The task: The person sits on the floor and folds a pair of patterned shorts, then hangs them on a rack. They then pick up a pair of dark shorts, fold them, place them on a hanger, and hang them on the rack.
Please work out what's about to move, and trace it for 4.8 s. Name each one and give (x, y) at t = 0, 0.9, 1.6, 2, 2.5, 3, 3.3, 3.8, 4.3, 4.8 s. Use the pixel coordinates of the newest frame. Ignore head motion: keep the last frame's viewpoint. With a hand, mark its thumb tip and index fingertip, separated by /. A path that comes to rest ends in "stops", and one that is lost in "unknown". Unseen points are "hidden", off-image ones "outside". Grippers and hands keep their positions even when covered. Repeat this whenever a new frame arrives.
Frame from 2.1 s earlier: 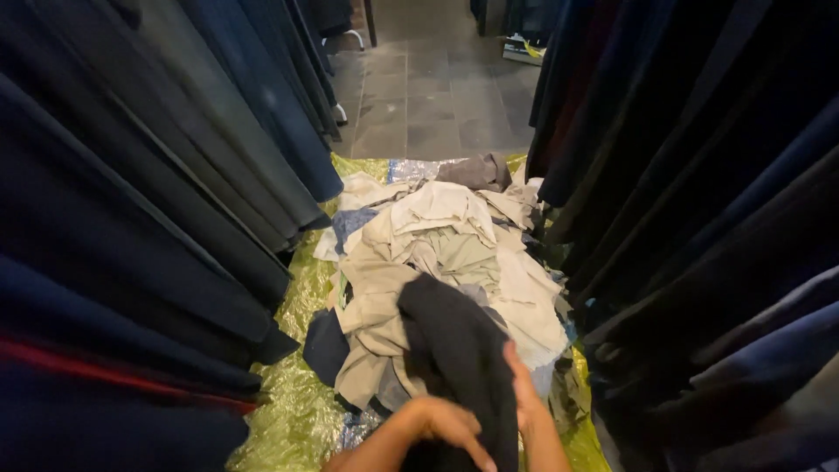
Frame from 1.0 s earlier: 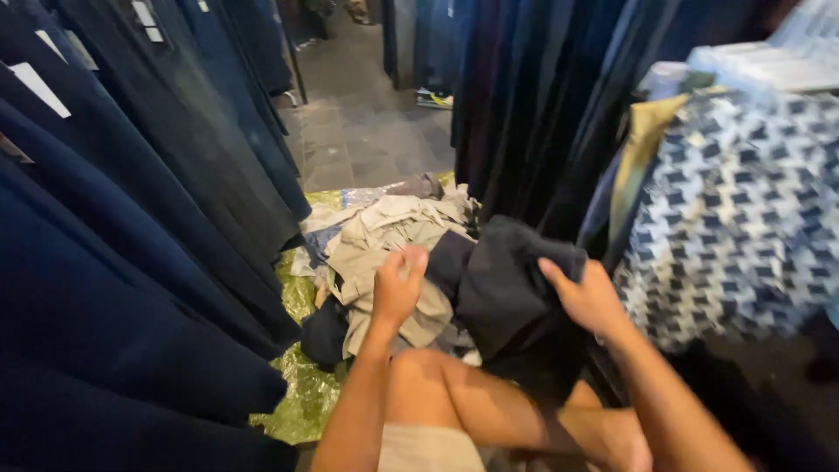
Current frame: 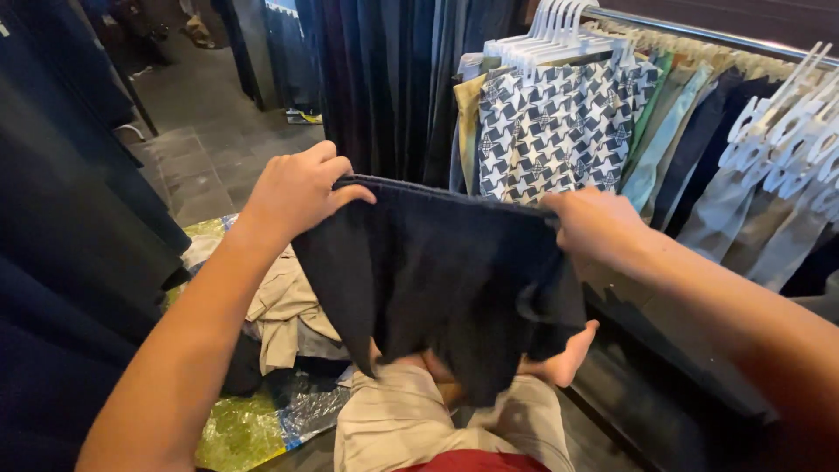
black shorts: (446, 278) (477, 372) (457, 383) (457, 383) (455, 404) (454, 402) (455, 403) (456, 403) (449, 403) (440, 405)
left hand: (370, 192)/(342, 180) (323, 404)/(323, 399) (430, 355)/(399, 326) (418, 371)/(389, 347) (454, 367)/(459, 357) (454, 367)/(457, 349) (457, 364)/(452, 353) (459, 369)/(458, 354) (452, 369)/(448, 352) (443, 370)/(437, 355)
right hand: (563, 225)/(543, 209) (639, 440)/(653, 454) (494, 370)/(523, 345) (505, 382)/(533, 358) (485, 377)/(479, 361) (458, 385)/(457, 366) (462, 370)/(461, 357) (465, 368)/(465, 352) (460, 366)/(461, 363) (449, 364)/(449, 362)

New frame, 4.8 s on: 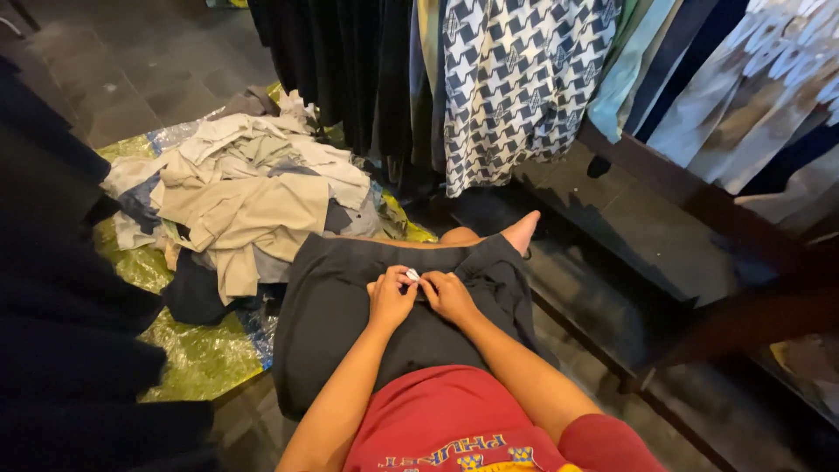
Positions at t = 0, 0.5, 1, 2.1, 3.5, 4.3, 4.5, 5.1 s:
black shorts: (413, 321) (412, 320) (408, 315) (407, 315) (418, 303) (413, 313) (407, 308) (421, 318)
left hand: (414, 288)/(407, 273) (414, 280)/(407, 290) (399, 279)/(399, 251) (396, 276)/(362, 242) (333, 249)/(318, 248) (388, 296)/(391, 286) (337, 338)/(354, 335) (420, 324)/(408, 309)
right hand: (420, 281)/(420, 279) (426, 277)/(428, 277) (427, 278)/(428, 275) (419, 288)/(416, 269) (496, 261)/(502, 255) (446, 311)/(447, 286) (452, 301)/(461, 283) (438, 331)/(439, 312)

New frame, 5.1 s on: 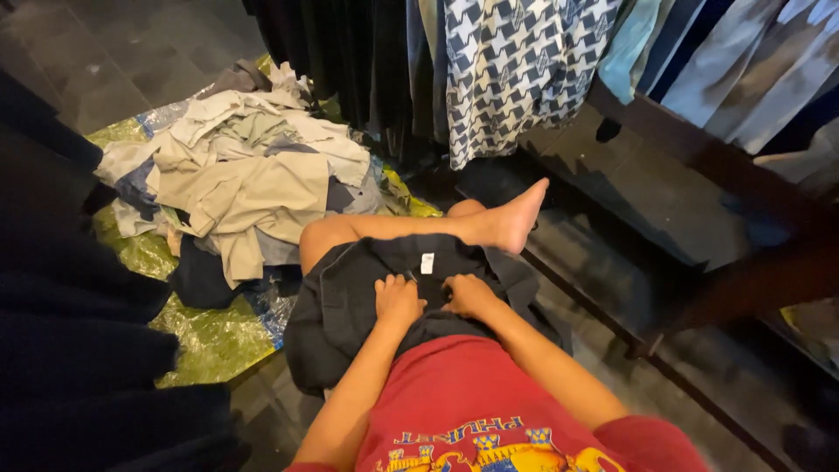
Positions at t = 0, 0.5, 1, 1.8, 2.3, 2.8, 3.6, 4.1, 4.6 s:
black shorts: (426, 296) (428, 298) (424, 289) (426, 254) (423, 257) (433, 262) (437, 262) (432, 254) (432, 250)
left hand: (425, 302)/(413, 288) (407, 314)/(401, 293) (398, 254)/(397, 254) (442, 303)/(439, 296) (441, 253)/(436, 251) (421, 238)/(418, 241) (441, 245)/(432, 246) (465, 278)/(460, 264) (460, 271)/(458, 259)
right hand: (444, 309)/(444, 291) (451, 316)/(454, 293) (464, 251)/(467, 249) (480, 207)/(481, 213) (446, 249)/(462, 228) (438, 273)/(452, 244) (456, 261)/(456, 255) (469, 242)/(473, 257) (467, 247)/(466, 250)

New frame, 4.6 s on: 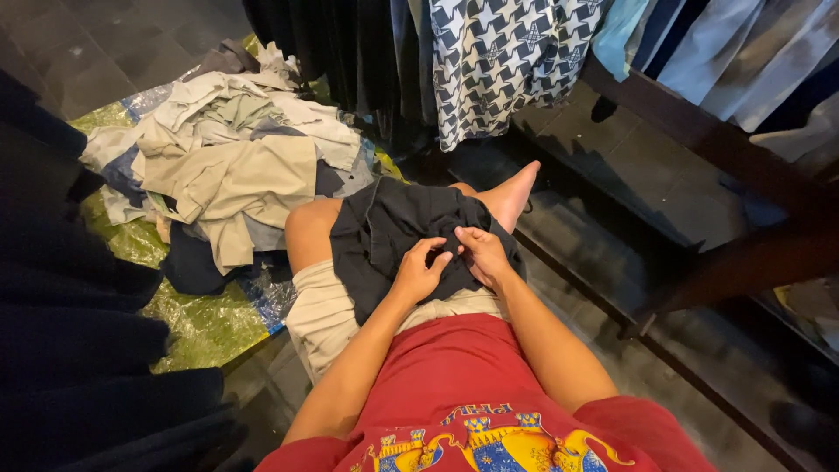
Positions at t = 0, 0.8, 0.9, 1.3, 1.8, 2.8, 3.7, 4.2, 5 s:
black shorts: (419, 233) (430, 239) (432, 244) (427, 246) (420, 265) (418, 282) (412, 263) (449, 246) (443, 248)
left hand: (448, 254)/(446, 242) (384, 275)/(390, 256) (358, 279)/(364, 255) (329, 266)/(327, 258) (282, 286)/(279, 277) (219, 218)/(222, 217) (282, 267)/(274, 266) (419, 248)/(431, 240) (421, 274)/(424, 271)
right hand: (456, 229)/(455, 233) (468, 261)/(490, 232) (493, 267)/(516, 235) (510, 267)/(517, 260) (536, 273)/(543, 252) (571, 216)/(579, 182) (507, 225)/(514, 218) (428, 231)/(425, 245) (444, 240)/(441, 234)

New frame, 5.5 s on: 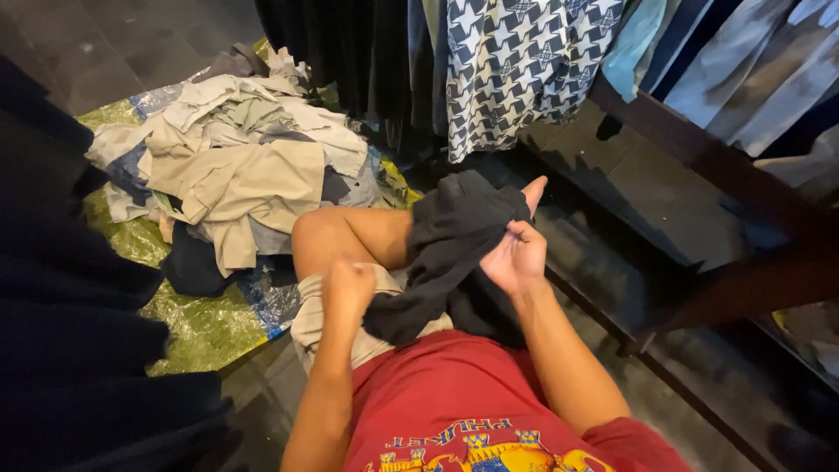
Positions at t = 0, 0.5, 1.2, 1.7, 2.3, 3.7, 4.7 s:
black shorts: (456, 256) (464, 317) (474, 222) (443, 257) (422, 262) (431, 249) (430, 247)
left hand: (362, 269)/(362, 277) (460, 261)/(458, 236) (203, 223)/(188, 196) (284, 159)/(243, 140) (387, 297)/(340, 274) (400, 237)/(393, 245) (393, 245)/(392, 227)
right hand: (507, 213)/(499, 196) (438, 299)/(420, 274) (784, 176)/(774, 167) (626, 175)/(629, 165) (445, 294)/(472, 249) (453, 287)/(456, 277) (536, 237)/(532, 234)

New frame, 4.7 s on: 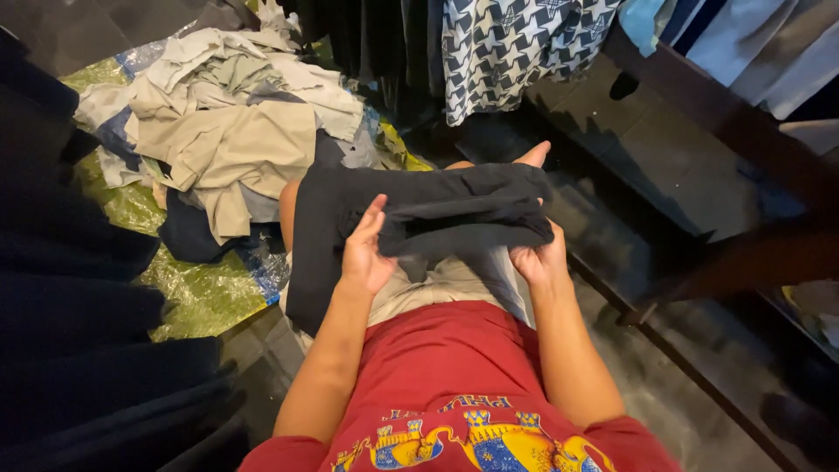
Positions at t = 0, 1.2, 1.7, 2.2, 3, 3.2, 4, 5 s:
left hand: (380, 214)/(381, 195) (348, 252)/(347, 273) (398, 269)/(399, 267) (397, 288)/(395, 292) (334, 251)/(337, 252) (308, 245)/(318, 244) (402, 278)/(405, 272) (337, 238)/(343, 237)
right hand: (533, 206)/(529, 203) (432, 242)/(435, 225) (414, 245)/(428, 235) (415, 272)/(419, 244) (423, 247)/(415, 241) (424, 254)/(420, 248) (412, 262)/(415, 261) (446, 259)/(445, 244)

